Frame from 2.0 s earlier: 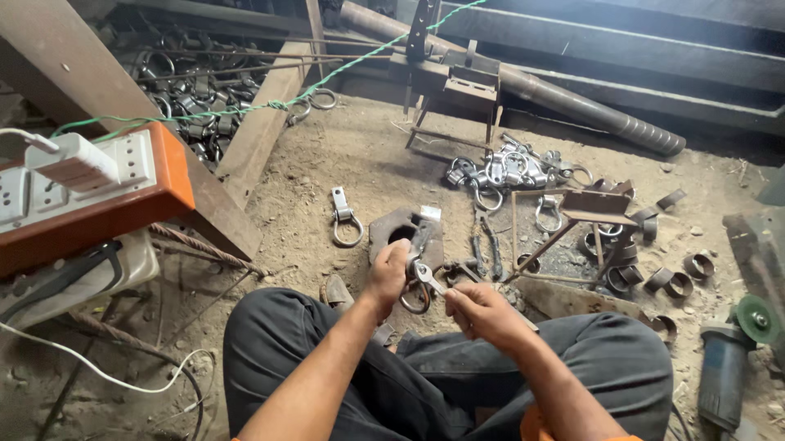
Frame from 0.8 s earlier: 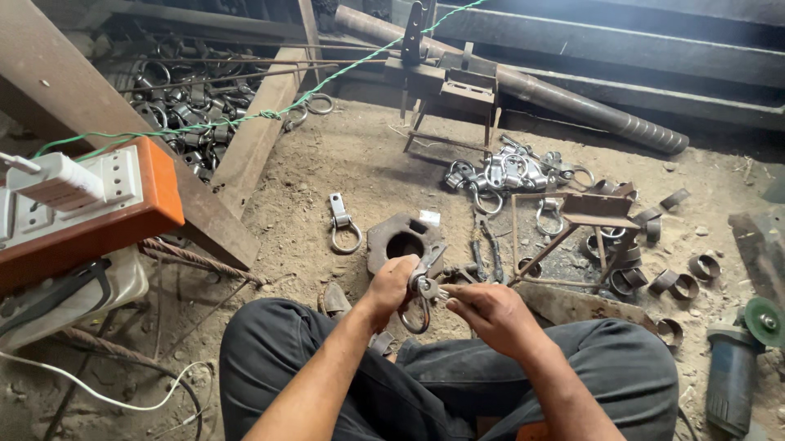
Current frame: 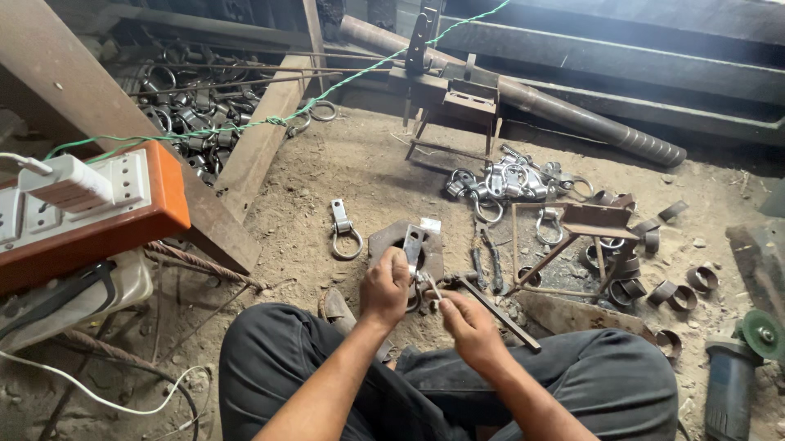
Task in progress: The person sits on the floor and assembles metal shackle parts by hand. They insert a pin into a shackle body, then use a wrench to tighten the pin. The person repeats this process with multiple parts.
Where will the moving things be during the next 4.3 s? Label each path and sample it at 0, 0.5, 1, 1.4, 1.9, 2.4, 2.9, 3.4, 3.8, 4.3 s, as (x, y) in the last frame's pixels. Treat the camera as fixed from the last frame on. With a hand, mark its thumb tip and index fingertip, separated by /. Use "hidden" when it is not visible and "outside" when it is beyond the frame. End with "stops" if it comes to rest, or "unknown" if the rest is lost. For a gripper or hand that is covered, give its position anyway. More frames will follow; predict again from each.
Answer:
steel ring shackle with flat tab: (413, 267) (419, 295) (415, 298) (420, 288) (425, 288) (430, 285) (429, 268) (425, 272) (419, 283) (414, 291)
left hand: (399, 252)/(403, 271) (414, 262)/(419, 282) (407, 265)/(416, 282) (408, 257)/(421, 267) (424, 260)/(431, 274) (450, 313)/(441, 273) (445, 295)/(425, 269) (443, 287)/(428, 268) (404, 249)/(425, 268) (402, 249)/(423, 286)
right hand: (437, 299)/(423, 290) (450, 307)/(441, 286) (440, 308)/(436, 295) (430, 314)/(438, 304) (442, 298)/(443, 315) (450, 295)/(453, 309) (453, 288)/(439, 307) (450, 290)/(442, 304) (439, 302)/(433, 306) (437, 309)/(435, 309)

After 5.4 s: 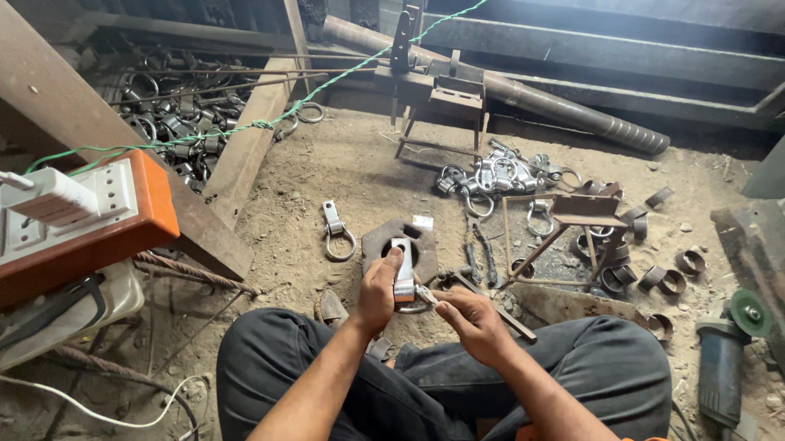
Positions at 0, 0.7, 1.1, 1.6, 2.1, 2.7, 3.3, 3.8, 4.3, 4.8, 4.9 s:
steel ring shackle with flat tab: (405, 279) (402, 278) (415, 294) (415, 281) (408, 283) (413, 295) (409, 290) (412, 288) (417, 281) stops
left hand: (391, 251)/(412, 273) (383, 246)/(407, 264) (409, 256)/(422, 288) (405, 258)/(412, 286) (395, 251)/(414, 276) (405, 256)/(420, 285) (398, 253)/(416, 280) (409, 250)/(422, 278) (434, 305)/(429, 276) stops
right hand: (439, 306)/(427, 292) (447, 300)/(449, 303) (441, 311)/(445, 301) (440, 304)/(449, 335) (439, 304)/(459, 311) (435, 309)/(447, 316) (435, 307)/(450, 331) (443, 299)/(451, 324) (445, 295)/(455, 324) stops

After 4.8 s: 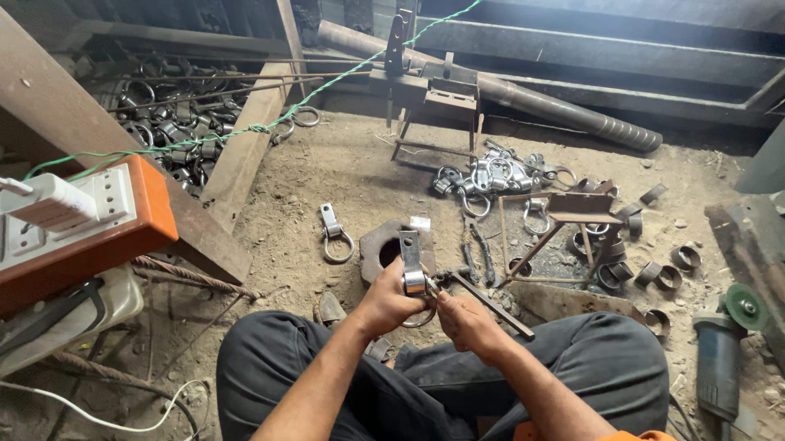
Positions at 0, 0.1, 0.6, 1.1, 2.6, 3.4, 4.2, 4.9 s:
steel ring shackle with flat tab: (413, 279) (414, 279) (421, 276) (403, 276) (435, 284) (438, 284) (418, 274) (415, 271)
open-end steel wrench: (434, 290) (434, 290) (437, 293) (455, 277) (474, 270) (472, 268) (474, 288) (449, 271)
left hand: (428, 300)/(427, 272) (426, 299)/(424, 274) (412, 296)/(415, 269) (422, 280)/(417, 266) (423, 269)/(435, 279) (447, 294)/(432, 261) (428, 279)/(426, 267) (421, 278)/(418, 267)
right hand: (442, 291)/(453, 323) (444, 291)/(455, 324) (443, 288)/(457, 324) (433, 298)/(432, 295) (463, 276)/(452, 291) (467, 274)/(447, 285) (474, 260)/(463, 266) (460, 280)/(456, 294)

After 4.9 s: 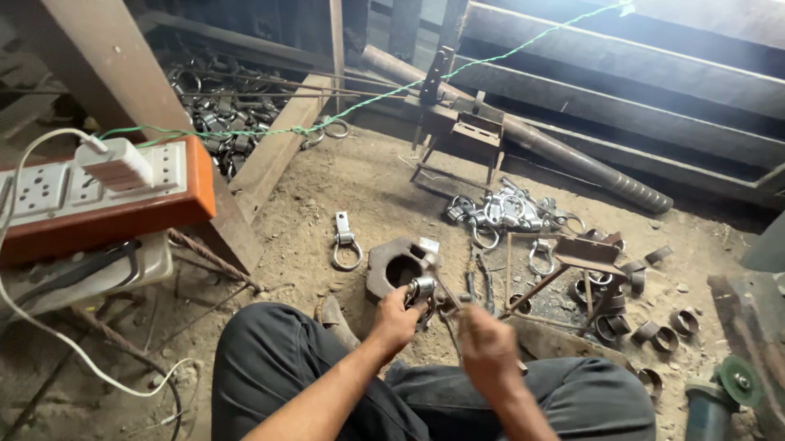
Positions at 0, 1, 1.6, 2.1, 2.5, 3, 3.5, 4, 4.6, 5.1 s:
steel ring shackle with flat tab: (421, 295) (423, 296) (425, 303) (425, 310) stops
left hand: (425, 303)/(424, 292) (416, 288)/(432, 294) (416, 282)/(435, 294) (413, 280)/(438, 301) (412, 278)/(434, 299) (423, 287)/(436, 292) (415, 280)/(433, 282) (439, 303)/(441, 299) (442, 306)/(439, 295) (440, 301)/(446, 301)
right hand: (463, 310)/(457, 323) (463, 316)/(458, 299) (456, 321)/(450, 305) (457, 320)/(459, 307) (466, 314)/(466, 309) (447, 318)/(440, 323) (445, 318)/(440, 324) (454, 312)/(448, 306) (460, 317)/(457, 306) (468, 314)/(471, 326)

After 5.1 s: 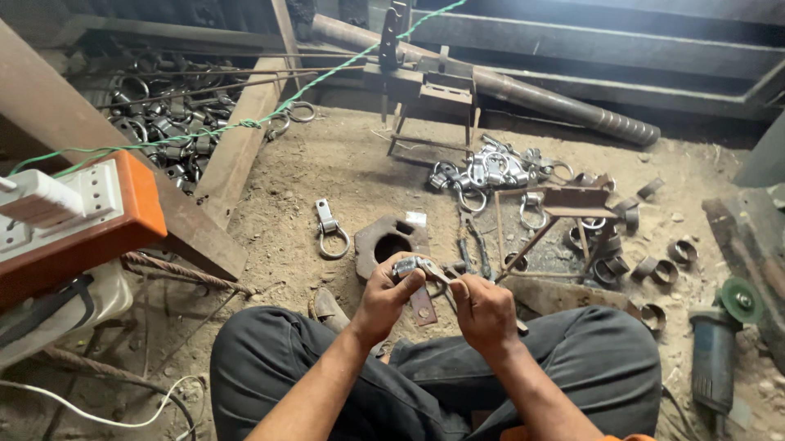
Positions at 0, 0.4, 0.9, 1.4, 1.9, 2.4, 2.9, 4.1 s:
steel ring shackle with flat tab: (412, 282) (430, 316) (412, 298) (412, 293) (423, 275) (405, 271) stops
open-end steel wrench: (442, 277) (465, 296) (465, 272) (450, 287) (448, 255) (434, 265) (429, 265) hidden
left hand: (422, 271)/(429, 269) (428, 290)/(444, 299) (409, 272)/(422, 271) (399, 257)/(416, 249) (413, 284)/(413, 236) (387, 245)/(410, 271) (391, 252)/(410, 255) (371, 244)/(406, 249)
right hand: (454, 279)/(459, 290) (475, 279)/(482, 289) (482, 269)/(459, 278) (432, 299)/(423, 290) (449, 274)/(438, 285) (438, 284)/(423, 287) (431, 284)/(423, 287) (502, 275)/(492, 272)

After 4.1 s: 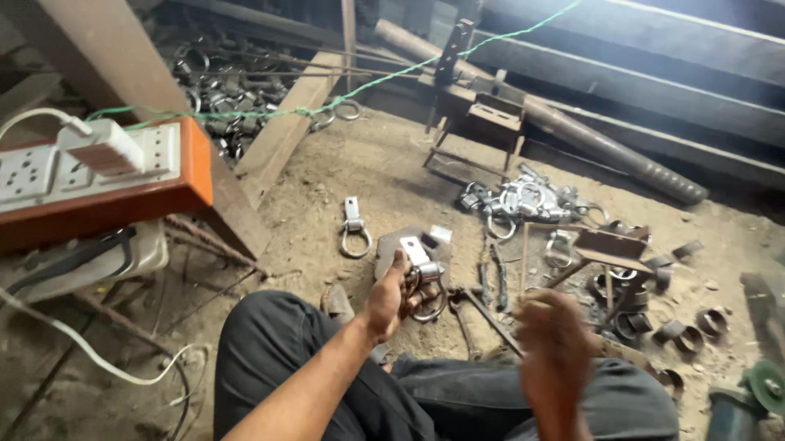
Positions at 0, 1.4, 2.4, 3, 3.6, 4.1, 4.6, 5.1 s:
steel ring shackle with flat tab: (423, 277) (447, 303) (415, 282) (420, 286) (422, 283) (423, 280) (420, 280) (430, 287)
open-end steel wrench: hidden (481, 282) (449, 293) (445, 298) (445, 296) (441, 297) (440, 298) (475, 284)
left hand: (397, 250)/(430, 260) (443, 309)/(449, 261) (401, 254)/(416, 269) (414, 255)/(429, 270) (415, 266)/(408, 250) (414, 260)/(412, 251) (411, 260)/(406, 248) (423, 264)/(413, 250)
right hand: (527, 303)/(517, 297) (477, 297)/(459, 294) (458, 300)/(457, 293) (451, 306)/(447, 295) (453, 306)/(443, 312) (452, 309)/(438, 332) (447, 309)/(431, 332) (458, 298)/(451, 314)

